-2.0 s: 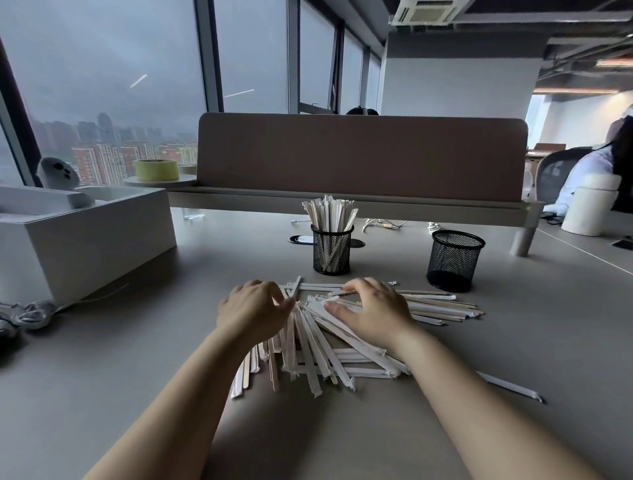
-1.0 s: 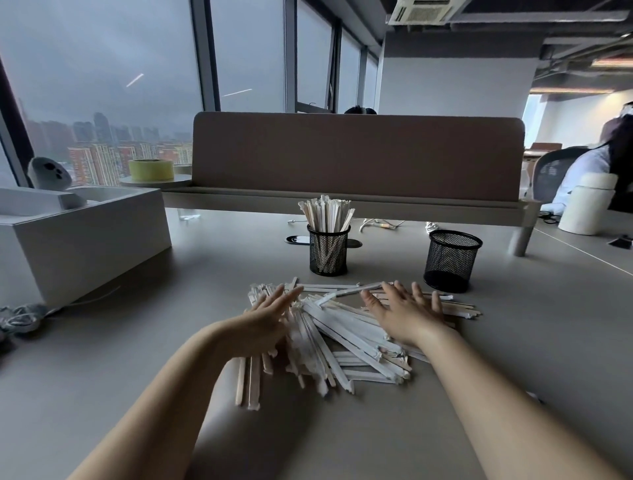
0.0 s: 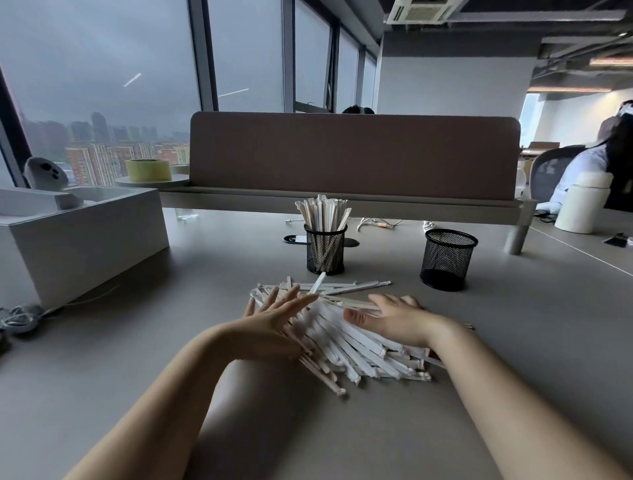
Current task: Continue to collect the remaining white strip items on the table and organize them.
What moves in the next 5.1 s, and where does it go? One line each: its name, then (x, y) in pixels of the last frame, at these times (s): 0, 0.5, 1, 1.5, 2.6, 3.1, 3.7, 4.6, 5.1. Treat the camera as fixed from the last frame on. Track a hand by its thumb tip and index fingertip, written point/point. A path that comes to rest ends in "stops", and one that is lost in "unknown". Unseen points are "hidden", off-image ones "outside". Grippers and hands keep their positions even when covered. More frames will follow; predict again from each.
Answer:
bundle of white paper-wrapped sticks: (338, 336) (339, 324) (331, 321) (327, 321) (322, 317) (315, 317) (315, 318) (307, 311) (308, 288)
left hand: (295, 350)/(320, 292) (327, 351)/(332, 292) (303, 310)/(301, 291) (288, 305)/(310, 286) (300, 303)/(304, 287) (266, 282)/(254, 294) (295, 292)/(281, 294) (278, 261)/(270, 297) (260, 250)/(263, 273)
right hand: (345, 315)/(368, 294) (327, 359)/(354, 291) (317, 355)/(350, 290) (308, 349)/(345, 292) (309, 341)/(333, 305) (309, 339)/(328, 300) (295, 350)/(321, 296) (308, 330)/(321, 306) (312, 311)/(326, 291)

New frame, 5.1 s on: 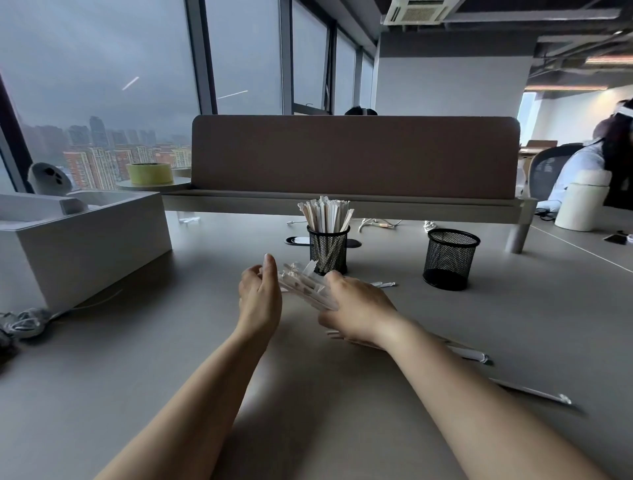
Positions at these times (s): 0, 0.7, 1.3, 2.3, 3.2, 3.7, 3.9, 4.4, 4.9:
bundle of white paper-wrapped sticks: (313, 289) (366, 212) (361, 199) (337, 239) (333, 258) (330, 260) (326, 260) (329, 260) (335, 261)
bent white paper strip: hidden hidden hidden hidden hidden hidden hidden (356, 249) (374, 219)
left hand: (265, 252)/(268, 275) (339, 272)/(338, 261) (359, 289)/(354, 276) (362, 311)/(354, 276) (363, 267)/(348, 243) (352, 260)/(347, 252) (345, 256)/(344, 254) (348, 259)/(349, 254) (357, 261)/(358, 258)
right hand: (318, 312)/(331, 292) (347, 218)/(350, 205) (345, 201)/(346, 191) (318, 252)/(320, 231) (321, 266)/(318, 248) (314, 303)/(317, 250) (325, 306)/(327, 270) (352, 267)/(348, 273) (338, 193)/(322, 217)

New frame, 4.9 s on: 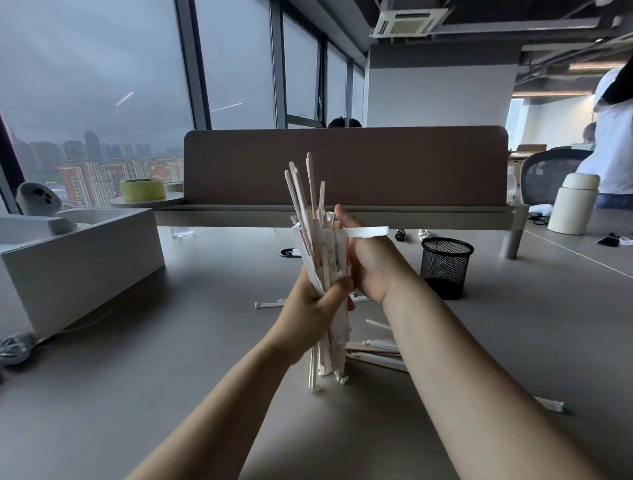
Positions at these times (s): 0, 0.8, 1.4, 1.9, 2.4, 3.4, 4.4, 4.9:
bundle of white paper-wrapped sticks: (327, 275) (312, 277) (313, 277) (317, 280) (304, 289) (296, 281) (322, 283) (324, 288)
bent white paper strip: (366, 232) (338, 215) (338, 212) (369, 181) (309, 257) (324, 275) hidden hidden
left hand: (350, 276)/(351, 271) (330, 274)/(334, 267) (334, 281)/(329, 264) (342, 287)/(340, 274) (327, 274)/(329, 270) (310, 257)/(316, 259) (346, 288)/(348, 285) (354, 300)/(355, 283)
right hand: (329, 207)/(313, 231) (330, 249)/(335, 247) (318, 233)/(325, 231) (365, 180)/(356, 186) (301, 266)/(304, 266) (316, 270)/(321, 258) (326, 191)/(313, 203) (309, 201)/(310, 185)

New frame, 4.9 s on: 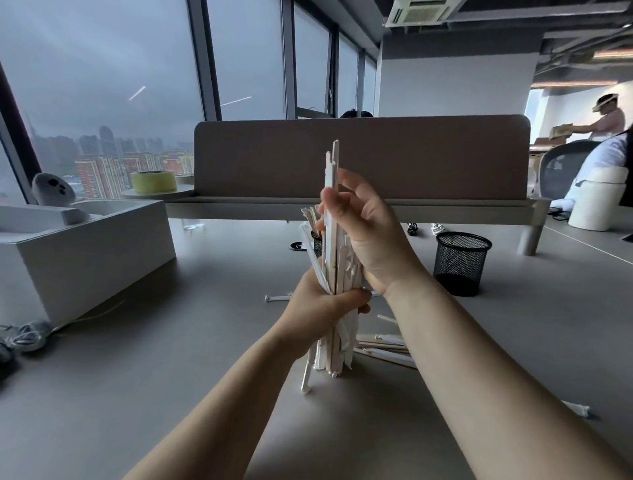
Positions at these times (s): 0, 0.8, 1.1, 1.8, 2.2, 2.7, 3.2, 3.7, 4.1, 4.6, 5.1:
bundle of white paper-wrapped sticks: (336, 282) (333, 285) (332, 283) (330, 296) (323, 284) (324, 296) (319, 285) (306, 267) (313, 278) (317, 297) (321, 300)
left hand: (367, 295)/(367, 278) (368, 297)/(364, 279) (368, 288)/(361, 267) (359, 295)/(360, 273) (358, 269)/(341, 247) (355, 293)/(322, 256) (349, 278)/(333, 249) (331, 262)/(298, 243) (345, 275)/(310, 247) (353, 294)/(326, 263) (352, 290)/(332, 269)
right hand: (322, 191)/(322, 175) (321, 226)/(321, 158) (315, 212)/(318, 211) (302, 250)/(295, 213) (304, 226)/(304, 189) (315, 244)/(303, 220) (302, 228)/(305, 197) (328, 250)/(285, 265) (291, 342)/(283, 284) (302, 352)/(286, 316) (301, 328)/(292, 289)

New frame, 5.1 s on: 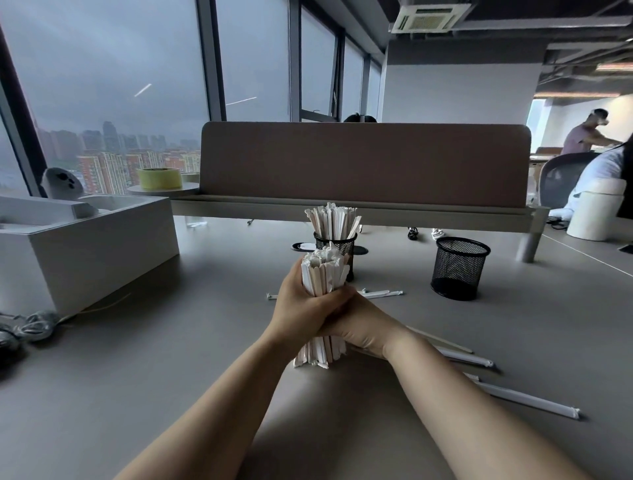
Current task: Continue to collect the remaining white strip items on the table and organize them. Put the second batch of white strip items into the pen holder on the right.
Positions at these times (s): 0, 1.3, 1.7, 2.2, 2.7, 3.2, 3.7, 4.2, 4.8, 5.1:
bundle of white paper-wrapped sticks: (323, 299) (326, 300) (318, 290) (323, 290) (407, 260) (463, 258) (478, 215) (473, 233) (486, 226) (481, 215)
black mesh pen holder: (459, 268) (459, 268) (459, 268) (459, 268) (459, 268) (459, 268) (435, 279) (443, 284) (448, 289) (426, 288)
left hand: (353, 289)/(335, 269) (355, 288)/(343, 280) (343, 268)/(340, 275) (345, 268)/(340, 275) (377, 253)/(377, 247) (429, 276)/(441, 244) (439, 272)/(423, 268) (455, 288)/(444, 246) (471, 276)/(464, 255) (450, 284)/(440, 270)
right hand: (303, 326)/(296, 287) (307, 327)/(298, 292) (295, 322)/(294, 287) (303, 315)/(298, 307) (385, 276)/(385, 276) (440, 269)/(436, 263) (448, 227)/(449, 225) (444, 237)/(447, 228) (452, 229)/(451, 225) (445, 220)/(446, 223)

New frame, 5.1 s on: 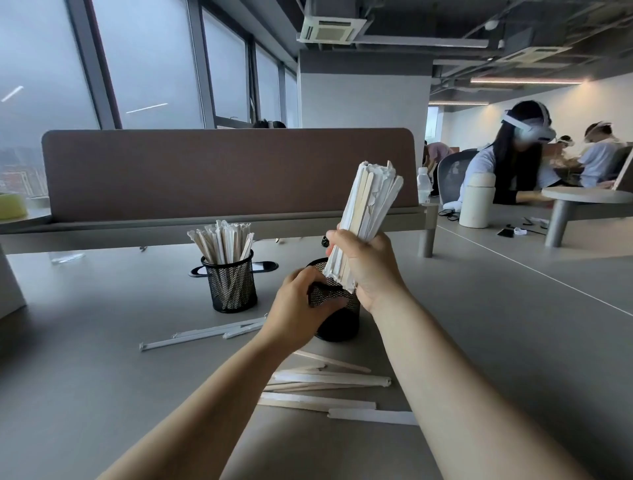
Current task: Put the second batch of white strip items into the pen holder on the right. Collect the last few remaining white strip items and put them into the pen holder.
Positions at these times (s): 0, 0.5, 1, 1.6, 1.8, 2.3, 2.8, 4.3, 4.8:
bundle of white paper-wrapped sticks: (362, 224) (322, 242) (347, 248) (334, 265) (323, 273) (322, 272) (315, 273) (317, 279) (317, 279)
black mesh pen holder: (333, 301) (321, 305) (323, 301) (320, 305) (322, 311) (320, 310) (316, 309) stops
few loose paper-wrapped sticks: (324, 386) (324, 386) (324, 386) (324, 386) (324, 386) (324, 386) (324, 386) (262, 375) (270, 384)
left hand: (345, 300)/(331, 287) (331, 315)/(319, 301) (333, 307)/(314, 293) (331, 303)/(312, 290) (334, 303)/(315, 288) (332, 302)/(310, 287) (324, 300)/(307, 286) (242, 332)/(241, 318) (249, 351)/(257, 335)
right hand: (327, 233)/(331, 235) (308, 256)/(316, 248) (304, 256)/(321, 248) (306, 272)/(326, 252) (303, 257)/(329, 240) (315, 249)/(339, 242) (333, 243)/(349, 207) (237, 400)/(251, 356) (266, 375)/(277, 348)

